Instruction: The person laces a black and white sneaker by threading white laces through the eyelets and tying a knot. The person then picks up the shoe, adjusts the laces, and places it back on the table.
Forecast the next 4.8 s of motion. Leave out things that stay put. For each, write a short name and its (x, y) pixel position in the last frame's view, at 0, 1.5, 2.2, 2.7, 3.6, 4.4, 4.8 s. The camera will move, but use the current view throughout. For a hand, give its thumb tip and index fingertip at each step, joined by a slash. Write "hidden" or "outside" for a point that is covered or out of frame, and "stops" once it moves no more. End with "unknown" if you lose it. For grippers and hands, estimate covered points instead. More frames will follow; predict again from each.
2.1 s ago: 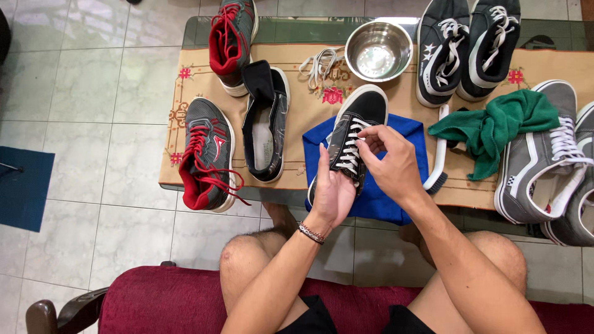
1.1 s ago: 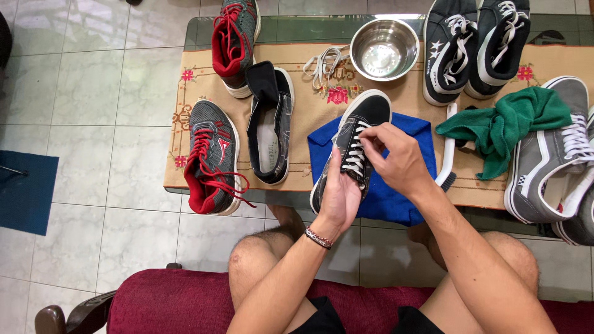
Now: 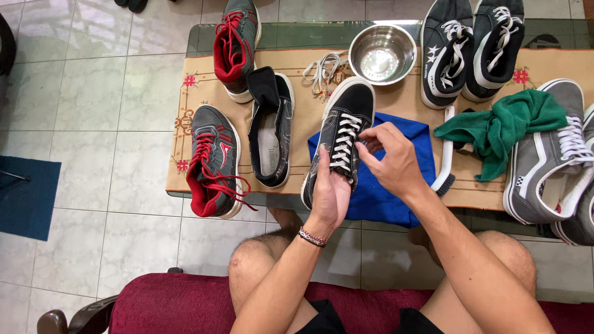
black sneaker with white laces: (342, 139) (351, 142) (355, 147) (353, 148) stops
left hand: (323, 145)/(344, 127) (325, 147)/(353, 128) (336, 149)/(361, 133) (331, 149)/(354, 133) stops

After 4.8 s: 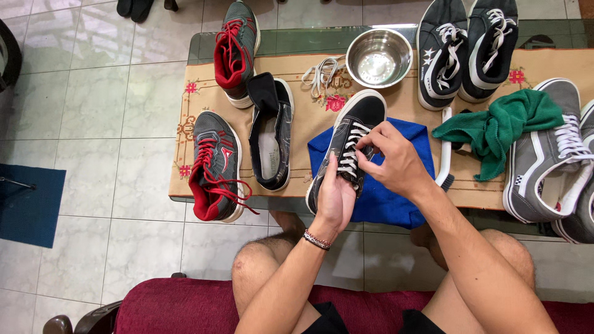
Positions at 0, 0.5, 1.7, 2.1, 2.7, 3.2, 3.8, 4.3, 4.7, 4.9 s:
left hand: (331, 152)/(349, 138) (331, 152)/(347, 138) (324, 148)/(346, 132) (324, 148)/(348, 133) (334, 154)/(356, 143) (323, 148)/(355, 133) (345, 146)/(351, 158) (355, 166)/(356, 181) stops

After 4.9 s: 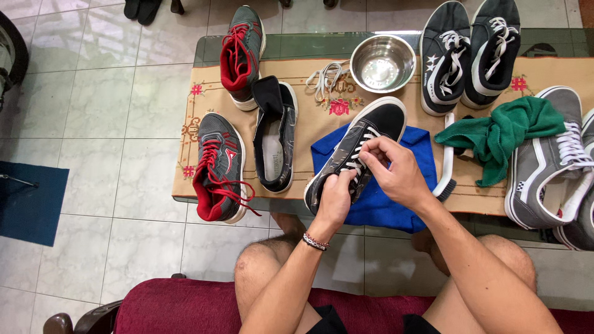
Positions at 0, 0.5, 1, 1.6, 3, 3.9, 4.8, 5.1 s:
black sneaker with white laces: (355, 153) (352, 150) (341, 143) (345, 146) (254, 136) (273, 150) stops
black sneaker without laces: (275, 135) (275, 135) (275, 135) (275, 135) (341, 162) (360, 182) (370, 154) (371, 153)
left hand: (358, 169)/(359, 184) (352, 165)/(356, 174) (331, 153)/(351, 138) (337, 158)/(352, 155) (221, 136)/(235, 133) (341, 167)/(338, 146) (357, 176)/(362, 154) (361, 157)/(355, 147)
right hand: (361, 153)/(361, 155) (372, 144)/(370, 147) (339, 180)/(356, 143) (353, 189)/(353, 150) (343, 191)/(338, 186) (390, 174)/(407, 178) (381, 158)/(368, 148) (381, 141)/(380, 133)

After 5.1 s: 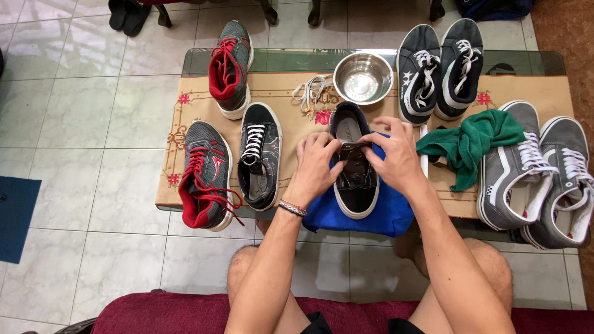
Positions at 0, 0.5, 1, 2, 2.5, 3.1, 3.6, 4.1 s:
black sneaker without laces: (354, 161) (353, 159) (352, 159) (349, 182) stops
loose white shoelace: (312, 91) (312, 91) (312, 91) (312, 91) (312, 91) (313, 94) (312, 95) (321, 110)
left hand: (344, 165)/(339, 154) (349, 147)/(341, 148) (341, 152)/(342, 125) (302, 144)/(306, 133) (303, 150)/(312, 134) (301, 145)/(311, 132) (297, 141)/(305, 130) (353, 167)/(355, 162)
right hand: (363, 149)/(361, 141) (364, 149)/(365, 141) (362, 151)/(366, 149) (309, 130)/(316, 124) (316, 131)/(317, 122) (311, 130)/(314, 123) (313, 126)/(314, 114) (369, 157)/(360, 168)

